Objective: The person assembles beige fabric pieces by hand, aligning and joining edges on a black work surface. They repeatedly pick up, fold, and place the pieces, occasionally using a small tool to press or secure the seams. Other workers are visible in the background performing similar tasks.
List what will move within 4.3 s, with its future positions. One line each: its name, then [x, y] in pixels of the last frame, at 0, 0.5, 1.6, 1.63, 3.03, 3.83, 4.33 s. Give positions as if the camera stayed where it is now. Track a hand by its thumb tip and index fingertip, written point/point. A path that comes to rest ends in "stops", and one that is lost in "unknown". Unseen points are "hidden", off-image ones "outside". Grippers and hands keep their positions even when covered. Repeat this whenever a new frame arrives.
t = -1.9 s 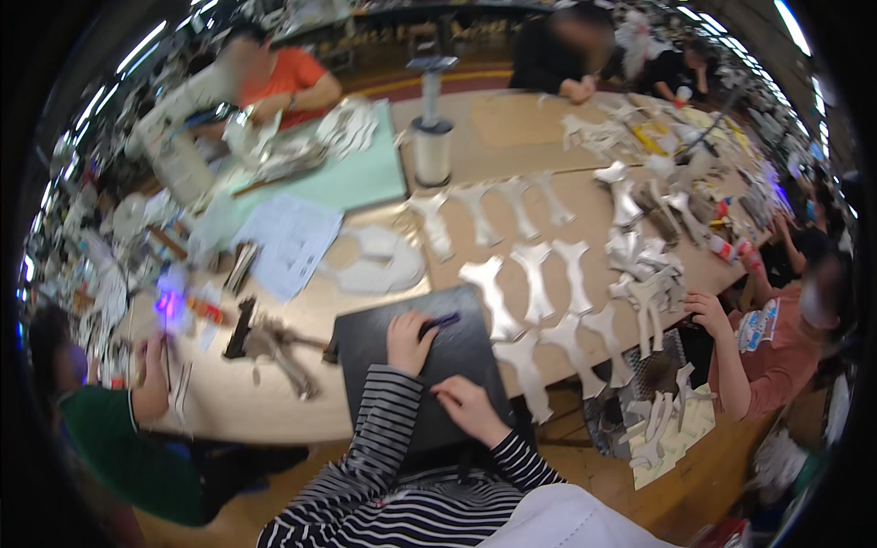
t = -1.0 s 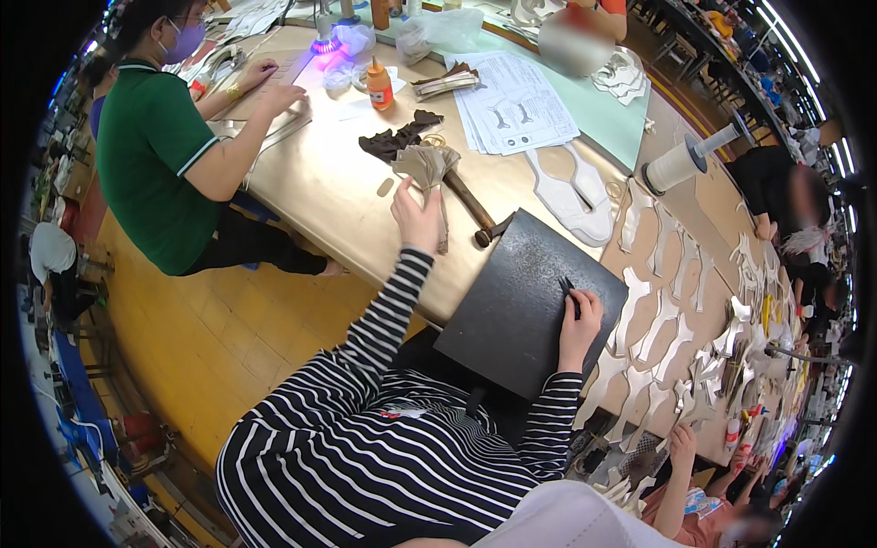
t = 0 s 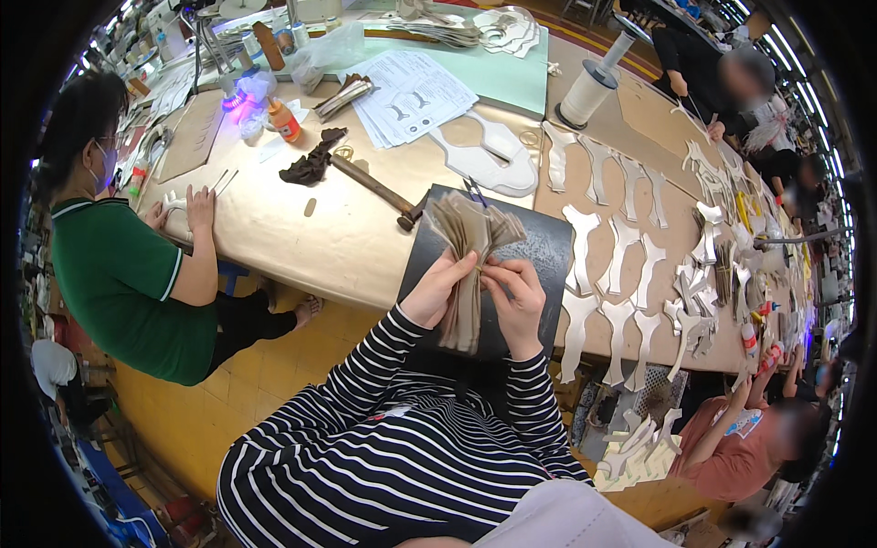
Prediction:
thick bundle of beige fabric pieces: [469, 258] [389, 236] [393, 279] [402, 285] [404, 254] [415, 253] [368, 232]
thin rubber band: [476, 267] [417, 331] [474, 290] [485, 291] hidden hidden hidden
small stack of beige fabric pieces: hidden hidden hidden hidden [457, 263] [520, 296] [512, 298]
left hand: [473, 251]/[482, 240] [396, 215]/[400, 217] [423, 288]/[442, 270] [428, 293]/[447, 275] [438, 292]/[418, 253] [443, 273]/[431, 250] [381, 250]/[383, 230]
right hand: [487, 276]/[488, 264] [428, 353]/[430, 347] [546, 237]/[534, 255] [568, 237]/[556, 252] [461, 295]/[462, 273] [554, 283]/[560, 268] [548, 283]/[558, 261]

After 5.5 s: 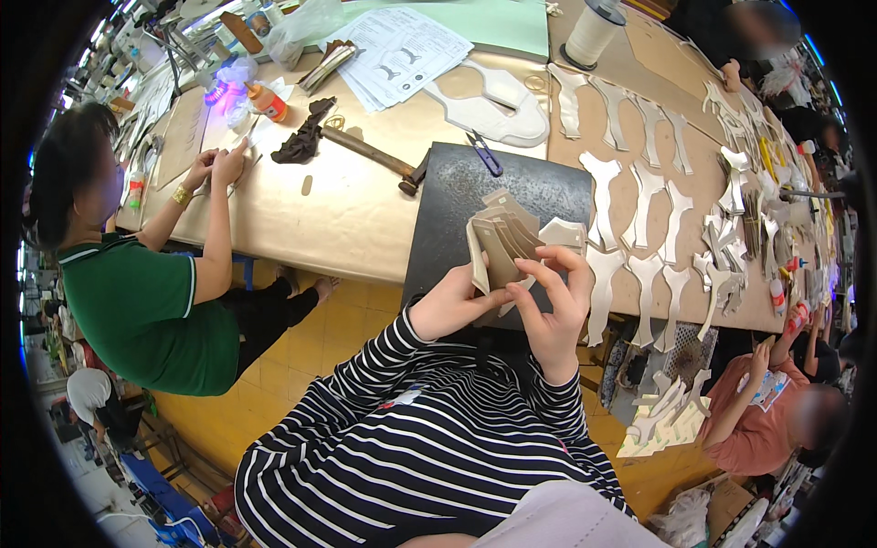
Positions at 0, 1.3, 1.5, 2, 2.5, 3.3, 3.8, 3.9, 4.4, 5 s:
thick bundle of beige fabric pieces: [502, 249] [477, 261] [461, 262] [532, 203] [542, 208] [468, 181] [513, 223] [519, 219] [523, 200] [522, 191]
Y-shaped beige fabric piece: hidden [492, 275] [516, 283] [563, 312] [538, 306] [534, 297] [554, 254] [560, 255] [587, 236] [579, 228]
left hand: [511, 292]/[512, 272] [500, 303]/[496, 276] [477, 275]/[473, 248] [531, 232]/[524, 215] [540, 236]/[531, 213] [500, 209]/[489, 199] [547, 272]/[539, 249] [551, 272]/[544, 246] [574, 248]/[568, 221] [577, 244]/[558, 216]
right hand: [512, 286]/[522, 263] [502, 293]/[508, 279] [514, 293]/[519, 282] [575, 296]/[571, 285] [544, 296]/[547, 296] [542, 288]/[540, 285] [562, 266]/[564, 246] [568, 270]/[570, 253] [588, 257]/[628, 218] [571, 254]/[586, 225]

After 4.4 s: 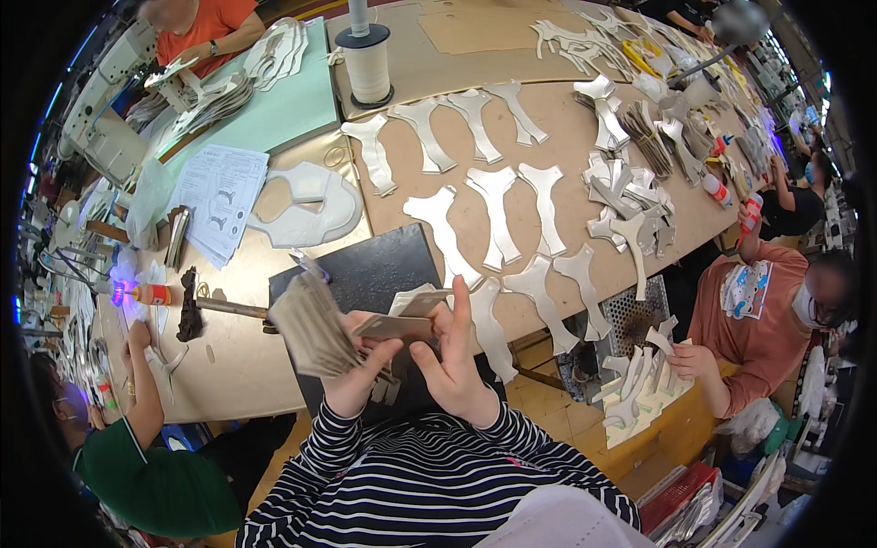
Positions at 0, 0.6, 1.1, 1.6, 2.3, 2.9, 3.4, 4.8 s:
thick bundle of beige fabric pieces: [319, 332] [317, 322] [321, 314] [317, 310] [305, 313] [322, 315] [318, 314] [370, 365]
Y-shaped beige fabric piece: [400, 326] [397, 314] [390, 301] [381, 298] [366, 300] [396, 308] [555, 291] [421, 341]
left hand: [395, 343]/[377, 320] [399, 335]/[366, 321] [390, 326]/[358, 317] [388, 324]/[354, 317] [365, 321]/[340, 311] [386, 329]/[364, 318] [369, 326]/[352, 310] [409, 386]/[398, 363]
right hand: [410, 347]/[439, 280] [403, 343]/[405, 307] [400, 348]/[404, 316] [397, 348]/[399, 323] [389, 352]/[393, 326] [423, 355]/[429, 337] [546, 323]/[557, 303] [442, 382]/[447, 339]

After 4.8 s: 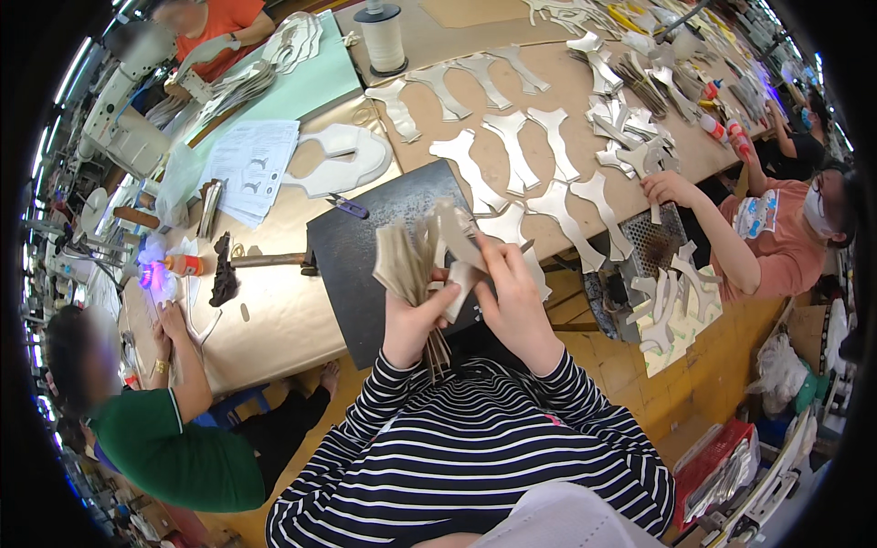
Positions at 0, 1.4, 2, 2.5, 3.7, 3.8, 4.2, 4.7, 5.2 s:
thick bundle of beige fabric pieces: [411, 270] [427, 273] [367, 288] [413, 275] [414, 294] [414, 294] [413, 293] [409, 301] [395, 290]
Y-shaped beige fabric piece: [459, 237] [560, 218] stops
left hand: [451, 286]/[438, 268] [464, 292]/[453, 267] [401, 290]/[397, 284] [447, 298]/[427, 276] [448, 324]/[423, 284] [448, 325]/[423, 283] [453, 333]/[421, 286] [432, 316]/[425, 288] [426, 300]/[419, 275]
right hand: [481, 282]/[483, 234] [471, 268]/[473, 230] [467, 303]/[473, 259] [449, 280]/[443, 261] [433, 307]/[441, 271] [431, 310]/[440, 270] [443, 307]/[444, 273] [444, 289]/[456, 276] [455, 275]/[465, 265]

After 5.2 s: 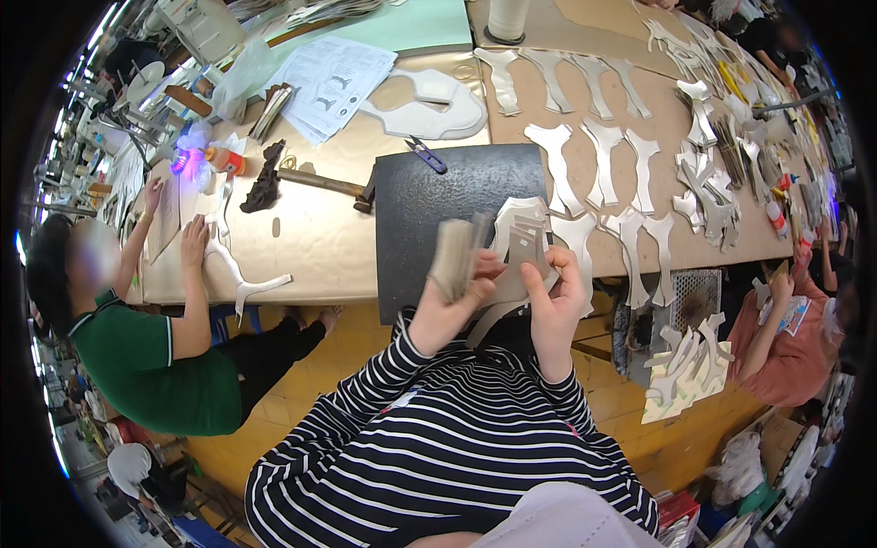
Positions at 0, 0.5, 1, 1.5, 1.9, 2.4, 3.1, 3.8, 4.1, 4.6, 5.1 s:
thick bundle of beige fabric pieces: [458, 258] [493, 274] [497, 273] [502, 271] [506, 268] [481, 276] [419, 263] [456, 245] [466, 250] [442, 239] [406, 222]
small stack of beige fabric pieces: [514, 215] [514, 215] [514, 215] [514, 215] [514, 215] [514, 215] [499, 247] [519, 224] stops
Y-shaped beige fabric piece: hidden hidden hidden hidden hidden hidden hidden [531, 301] [517, 273] [499, 260] [638, 269]
left hand: [488, 279]/[485, 251] [517, 313]/[503, 269] [514, 310]/[504, 264] [511, 308]/[505, 267] [508, 306]/[503, 259] [476, 271]/[492, 260] [408, 254]/[423, 236] [480, 255]/[459, 227] [496, 270]/[477, 235] [470, 255]/[444, 223] [391, 200]/[400, 187]
right hand: [526, 265]/[538, 259] [525, 279]/[526, 258] [510, 288]/[510, 266] [517, 282]/[518, 259] [516, 278]/[522, 252] [499, 287]/[504, 268] [531, 229]/[537, 206] [556, 276]/[560, 262] [535, 262]/[544, 252] [511, 263]/[509, 244] [636, 263]/[643, 244]

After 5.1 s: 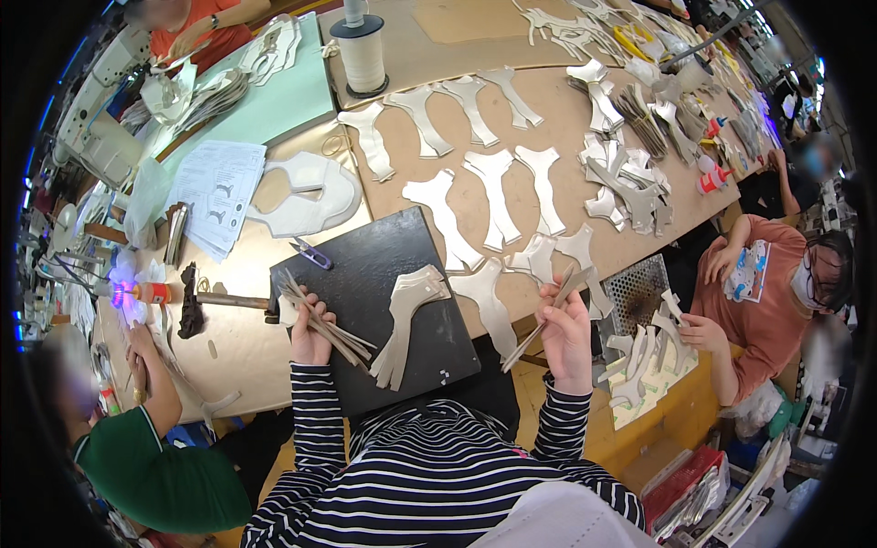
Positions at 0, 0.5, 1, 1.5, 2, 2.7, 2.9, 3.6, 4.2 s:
thick bundle of beige fabric pieces: [318, 319] [318, 319] [316, 328] [308, 320] [310, 317] [311, 315] [311, 314] [316, 314] [326, 300]
Y-shaped beige fabric piece: [554, 308] [522, 283] [518, 275] [520, 274] [509, 281] [514, 283] [521, 286] [583, 286] [503, 233]
right hand: [548, 304]/[554, 278] [513, 308]/[529, 281] [512, 301]/[527, 283] [521, 302]/[533, 291] [513, 308]/[525, 296] [516, 312]/[532, 296] [519, 316]/[525, 297] [577, 308]/[576, 298] [511, 261]/[510, 246]

